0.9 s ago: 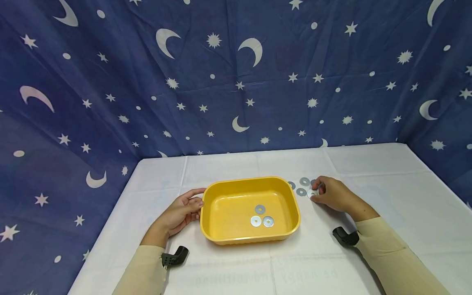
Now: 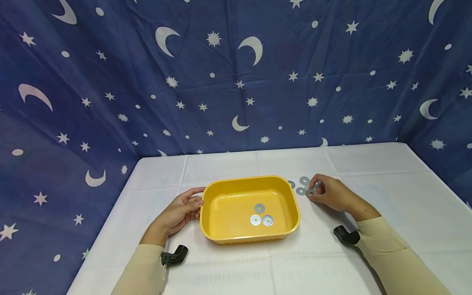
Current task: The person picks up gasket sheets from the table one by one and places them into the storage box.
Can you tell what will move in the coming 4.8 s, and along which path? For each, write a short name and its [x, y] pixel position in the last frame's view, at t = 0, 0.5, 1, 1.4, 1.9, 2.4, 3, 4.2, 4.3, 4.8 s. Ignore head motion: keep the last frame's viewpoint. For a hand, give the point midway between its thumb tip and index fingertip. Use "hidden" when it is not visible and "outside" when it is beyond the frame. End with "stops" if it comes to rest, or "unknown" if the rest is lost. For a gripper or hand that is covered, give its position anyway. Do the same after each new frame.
silver metal washer: [310, 193] [309, 193] [305, 192] [302, 191] [284, 195] [268, 193] [244, 193] [231, 210] stops
right hand: [309, 194] [308, 193] [306, 192] [302, 192] [284, 196] [268, 194] [243, 193] [231, 207] stops

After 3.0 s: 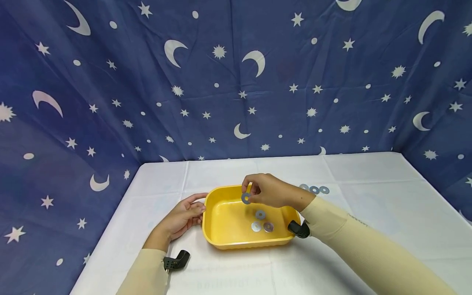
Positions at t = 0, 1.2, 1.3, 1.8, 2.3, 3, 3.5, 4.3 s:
silver metal washer: [246, 198] [232, 215] stops
right hand: [246, 198] [232, 212] [233, 212] [233, 213] [239, 201] [276, 190] [292, 187] [298, 196]

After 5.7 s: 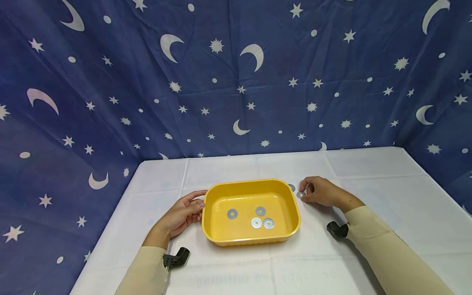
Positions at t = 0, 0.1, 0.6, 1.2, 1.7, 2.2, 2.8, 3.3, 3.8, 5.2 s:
silver metal washer: [301, 195] [301, 195] [301, 195] [303, 195] [302, 194] [295, 188] [280, 191] [264, 191] [251, 191] [229, 211]
right hand: [300, 195] [300, 196] [301, 196] [301, 196] [303, 193] [296, 188] [281, 190] [266, 191] [252, 190] [229, 209]

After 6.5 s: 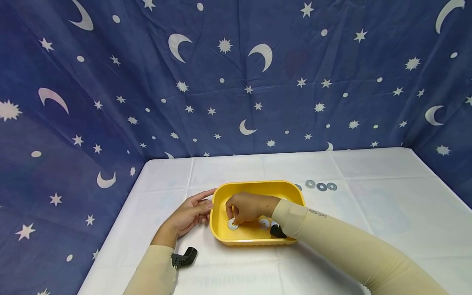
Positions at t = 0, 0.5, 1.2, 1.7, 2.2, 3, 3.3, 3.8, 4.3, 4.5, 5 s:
right hand: [233, 222] [234, 221] [245, 213] [274, 205] [301, 192] [324, 186] [326, 184] [328, 186] stops

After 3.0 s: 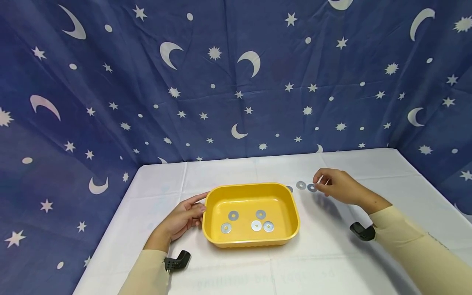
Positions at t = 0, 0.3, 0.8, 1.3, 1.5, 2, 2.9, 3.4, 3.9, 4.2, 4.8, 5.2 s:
silver metal washer: [321, 186] [321, 186] [321, 186] [321, 186] [321, 186] [322, 186] [322, 186] [323, 188] [318, 190] [312, 189] [297, 188] [283, 188]
right hand: [313, 186] [315, 184] [317, 187] [319, 187] [319, 188] [319, 188] [321, 188] [320, 190] [315, 191] [310, 190] [296, 190] [282, 190]

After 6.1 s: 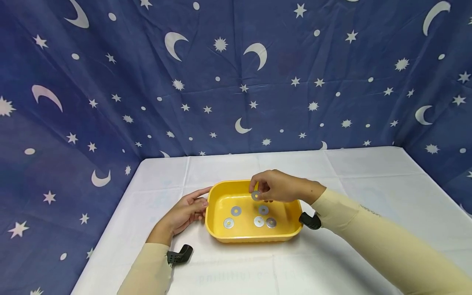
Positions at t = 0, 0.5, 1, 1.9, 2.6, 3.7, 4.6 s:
silver metal washer: [257, 195] [250, 201] [249, 205] [247, 208] stops
right hand: [254, 197] [248, 201] [247, 204] [247, 207] [247, 208] [277, 185] [303, 173]

